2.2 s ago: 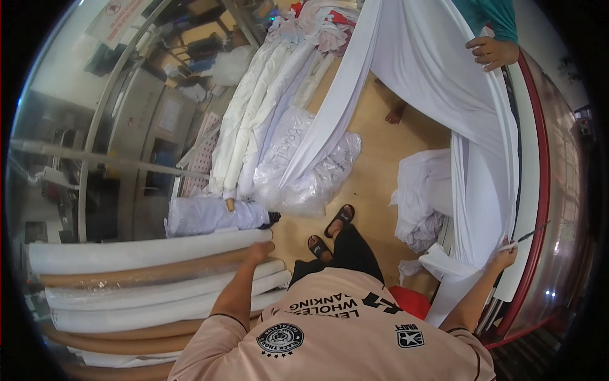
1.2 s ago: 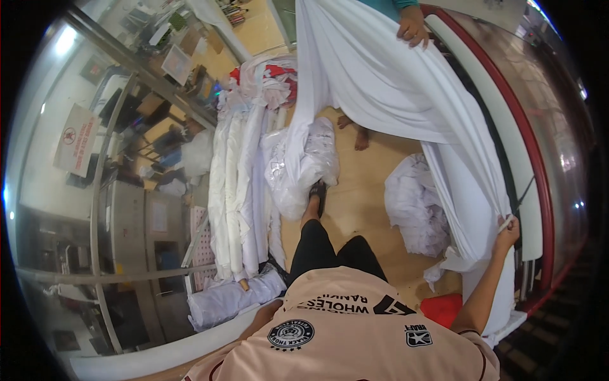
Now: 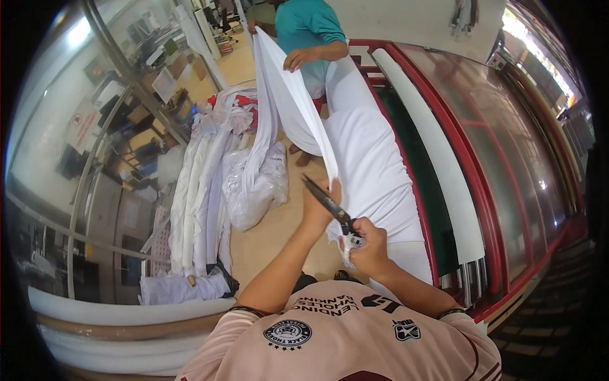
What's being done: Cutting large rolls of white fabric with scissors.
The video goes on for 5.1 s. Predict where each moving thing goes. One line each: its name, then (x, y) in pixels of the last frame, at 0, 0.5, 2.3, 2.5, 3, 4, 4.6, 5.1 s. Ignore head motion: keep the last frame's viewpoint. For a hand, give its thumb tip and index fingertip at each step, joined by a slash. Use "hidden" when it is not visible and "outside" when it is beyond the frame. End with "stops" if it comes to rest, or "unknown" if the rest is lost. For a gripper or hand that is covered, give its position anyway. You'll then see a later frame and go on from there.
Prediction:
large black scissors with white-wrapped handle: (339, 214) (391, 191) (320, 146) (302, 90) (329, 83) (351, 236) (370, 216) (332, 231)
long white fabric sheet: (319, 138) (311, 155) (302, 140) (299, 145) (302, 134) (301, 155) (293, 166) (291, 161)
left hand: (338, 181)/(334, 187) (325, 192)/(332, 203) (335, 241)/(337, 221) (346, 290)/(346, 285) (344, 287)/(347, 283) (338, 206)/(329, 209) (321, 210)/(315, 226) (319, 212)/(314, 226)
right hand: (343, 239)/(352, 231) (369, 216)/(386, 204) (317, 134)/(328, 159) (288, 75)/(304, 95) (327, 98)/(338, 97) (343, 258)/(353, 257) (353, 251)/(376, 240) (348, 241)/(342, 259)

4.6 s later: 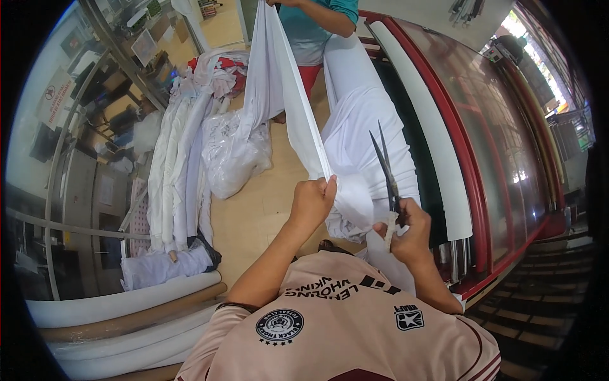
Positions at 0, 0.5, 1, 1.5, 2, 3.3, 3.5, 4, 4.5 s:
large black scissors with white-wrapped handle: (392, 189) (352, 203) (343, 151) (303, 21) (364, 47) (350, 201) (358, 200) (351, 213) (361, 221)
long white fabric sheet: (304, 129) (301, 124) (303, 119) (297, 112) (315, 99) (301, 118) (302, 126) (299, 130) (301, 135)
left hand: (335, 180)/(326, 198) (332, 182)/(324, 197) (345, 201)/(335, 213) (349, 268)/(340, 267) (318, 231)/(310, 210) (329, 186)/(326, 187) (329, 194)/(327, 193) (332, 207)/(331, 205) (334, 213)/(333, 209)
right hand: (373, 225)/(396, 214) (373, 216)/(360, 234) (344, 136)/(345, 162) (287, 15)/(305, 28) (356, 63)/(364, 65) (357, 223)/(359, 231) (364, 214)/(363, 229) (360, 230)/(361, 241) (368, 234)/(367, 247)

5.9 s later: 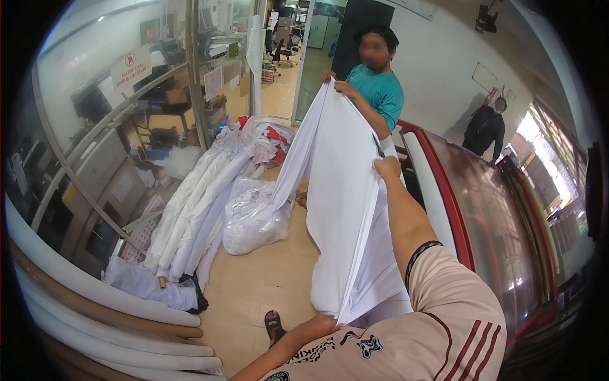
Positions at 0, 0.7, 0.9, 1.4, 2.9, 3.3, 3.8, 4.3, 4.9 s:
large black scissors with white-wrapped handle: (380, 152) (416, 195) (427, 232) (412, 261) (388, 265) (374, 268) (372, 263) (374, 259) (375, 212)
long white fabric sheet: (344, 190) (375, 202) (384, 201) (369, 193) (349, 196) (341, 204) stops
left hand: (345, 326)/(336, 324) (318, 287)/(323, 275) (323, 247)/(330, 235) (374, 221)/(369, 216) (358, 242)/(349, 251) (358, 250)/(351, 256) (353, 259)/(353, 258) (362, 261)/(360, 261) (357, 274)/(357, 272)
right hand: (376, 161)/(385, 164) (404, 212)/(409, 210) (411, 254)/(418, 250) (397, 289)/(405, 284) (376, 287)/(384, 287) (382, 270)/(378, 289) (378, 260)/(377, 280) (378, 255)/(376, 276) (381, 204)/(377, 226)

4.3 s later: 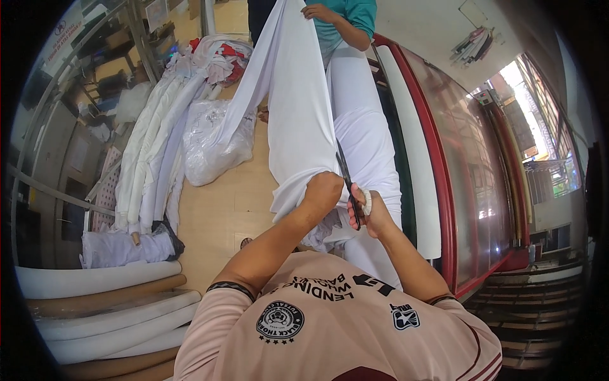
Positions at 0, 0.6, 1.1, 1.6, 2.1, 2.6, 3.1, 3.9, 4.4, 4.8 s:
large black scissors with white-wrapped handle: (349, 186) (348, 129) (342, 50) (363, 89) (362, 150) (383, 178) (359, 187) (347, 184) (353, 162) (345, 84)
long white fabric sheet: (303, 119) (304, 116) (312, 121) (331, 115) (335, 90) (320, 111) (316, 113) (315, 113) (311, 109) (308, 111)
left hand: (334, 185)/(333, 185) (330, 201)/(329, 199) (337, 257)/(325, 260) (301, 211)/(295, 197) (334, 122)/(334, 136) (326, 155)/(322, 169) (328, 172)/(320, 189) (326, 177)/(319, 192) (323, 199)/(317, 212) (333, 231)/(318, 240)
right hand: (355, 182)/(352, 206) (357, 119)/(351, 145) (334, 50)/(346, 66) (358, 103)/(366, 106) (347, 175)/(361, 170) (369, 205)/(374, 205) (375, 200)/(358, 219) (355, 187)/(343, 206) (360, 160)/(350, 181) (349, 69)/(344, 93)

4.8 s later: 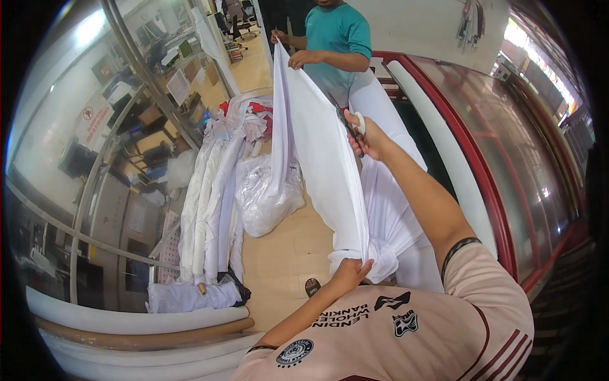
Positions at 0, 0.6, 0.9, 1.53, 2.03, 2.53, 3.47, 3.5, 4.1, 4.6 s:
large black scissors with white-wrapped handle: (348, 126) (351, 141) (282, 150) (300, 143) (306, 139) (362, 139) (375, 103) (375, 103) (451, 151) (414, 185)
long white fabric sheet: (328, 157) (331, 155) (317, 149) (325, 144) (329, 143) (335, 170) (351, 152) (352, 152) (395, 123) (374, 150)
left hand: (372, 259)/(361, 270) (369, 268)/(358, 280) (342, 275)/(346, 281) (340, 281)/(341, 288) (346, 273)/(344, 287) (367, 273)/(362, 285) (371, 279)/(357, 286) (368, 276)/(355, 284) (369, 163)/(368, 180) (346, 207)/(343, 198)
right hand: (346, 111)/(351, 134) (339, 136)/(354, 150) (276, 172)/(291, 170) (292, 165)/(305, 166) (296, 159)/(309, 162) (368, 130)/(361, 152) (371, 116)/(380, 117) (372, 119)/(381, 120) (442, 171)/(449, 165) (408, 210)/(416, 205)

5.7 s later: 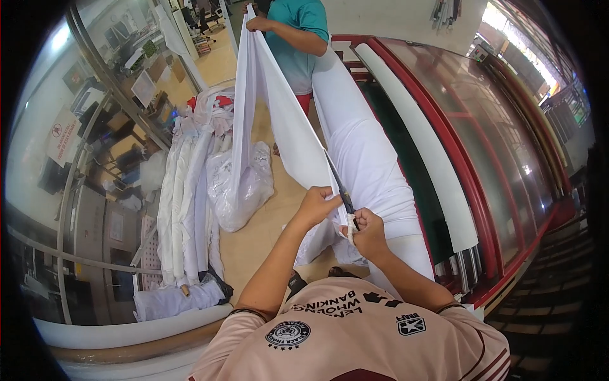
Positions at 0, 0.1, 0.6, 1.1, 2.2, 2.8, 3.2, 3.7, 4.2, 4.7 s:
large black scissors with white-wrapped handle: (344, 196) (347, 197) (347, 196) (356, 208) (363, 236) (352, 218) (330, 150) (305, 65) (335, 105) (351, 182)
long white fabric sheet: (303, 143) (303, 143) (305, 145) (305, 151) (306, 165) (307, 164) (309, 157) (303, 153) (307, 152) (293, 124)
left hand: (343, 195)/(343, 201) (344, 194)/(343, 197) (343, 188)/(331, 188) (339, 206)/(332, 206) (336, 222)/(333, 228) (339, 223)/(333, 231) (350, 253)/(344, 256) (359, 286)/(350, 283) (315, 250)/(306, 237) (321, 173)/(331, 182)
right hand: (342, 228)/(350, 221) (342, 226)/(351, 220) (348, 222)/(357, 217) (374, 208)/(368, 231) (386, 231)/(374, 260) (369, 214)/(360, 240) (324, 134)/(331, 156) (296, 74)/(316, 76) (337, 119)/(342, 120) (353, 213)/(360, 206)

